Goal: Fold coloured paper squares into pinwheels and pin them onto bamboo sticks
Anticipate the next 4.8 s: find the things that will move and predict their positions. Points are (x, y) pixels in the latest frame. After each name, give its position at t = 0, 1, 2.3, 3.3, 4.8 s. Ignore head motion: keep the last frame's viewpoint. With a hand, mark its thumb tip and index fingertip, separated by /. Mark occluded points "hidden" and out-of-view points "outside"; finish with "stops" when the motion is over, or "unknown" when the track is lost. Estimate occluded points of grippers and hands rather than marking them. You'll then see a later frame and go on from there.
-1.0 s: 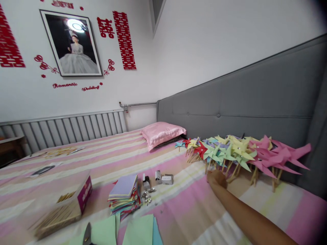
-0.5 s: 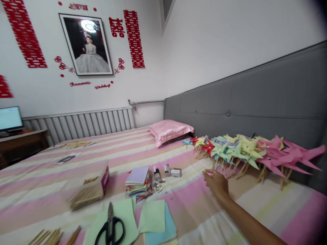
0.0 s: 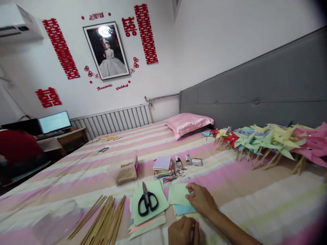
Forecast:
light green paper square with diagonal slits: (179, 194) (178, 194) (182, 180) (173, 205) (176, 215)
left hand: (191, 217)/(195, 223) (167, 202)/(167, 204) (173, 199)/(173, 205) (163, 194)/(168, 193) (173, 202)/(174, 204)
right hand: (188, 195)/(186, 188) (184, 204)/(182, 188) (191, 179)/(187, 179) (190, 202)/(189, 208) (189, 214)/(183, 215)

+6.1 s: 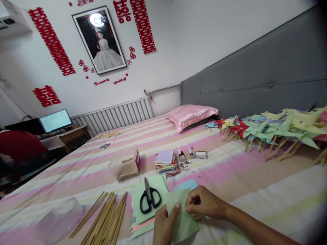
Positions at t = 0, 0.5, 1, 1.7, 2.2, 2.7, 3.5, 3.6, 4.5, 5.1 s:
light green paper square with diagonal slits: (182, 214) (180, 210) (180, 197) (180, 206) (181, 210) (182, 213) (184, 215) stops
left hand: (179, 203)/(182, 208) (176, 202)/(178, 202) (178, 201)/(177, 198) (168, 194)/(177, 194) (175, 202)/(179, 203) (178, 204)/(181, 207) (183, 206)/(186, 210) (185, 208)/(186, 209) (182, 206)/(181, 206) (182, 206)/(182, 207)
right hand: (188, 210)/(188, 212) (186, 199)/(187, 205) (186, 193)/(182, 189) (193, 203)/(189, 204) (190, 210)/(191, 213) (188, 214)/(190, 217) (188, 217)/(190, 217) (188, 217)/(190, 218) (188, 206)/(191, 210) (190, 208)/(192, 211)

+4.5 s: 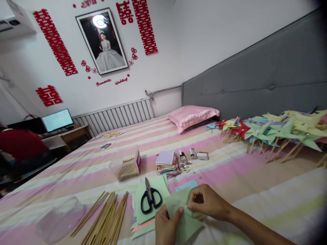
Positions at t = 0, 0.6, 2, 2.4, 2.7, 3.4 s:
light green paper square with diagonal slits: (184, 214) (184, 215) (190, 216) (180, 208) (173, 205) (174, 207)
left hand: (183, 207)/(182, 206) (184, 206)/(184, 207) (189, 216)/(188, 213) (178, 208)/(178, 204) (171, 203)/(168, 194) (175, 205)/(174, 200)
right hand: (190, 207)/(192, 211) (192, 208)/(194, 211) (188, 197)/(183, 187) (193, 183)/(190, 180) (192, 203)/(181, 195) (186, 213)/(183, 214)

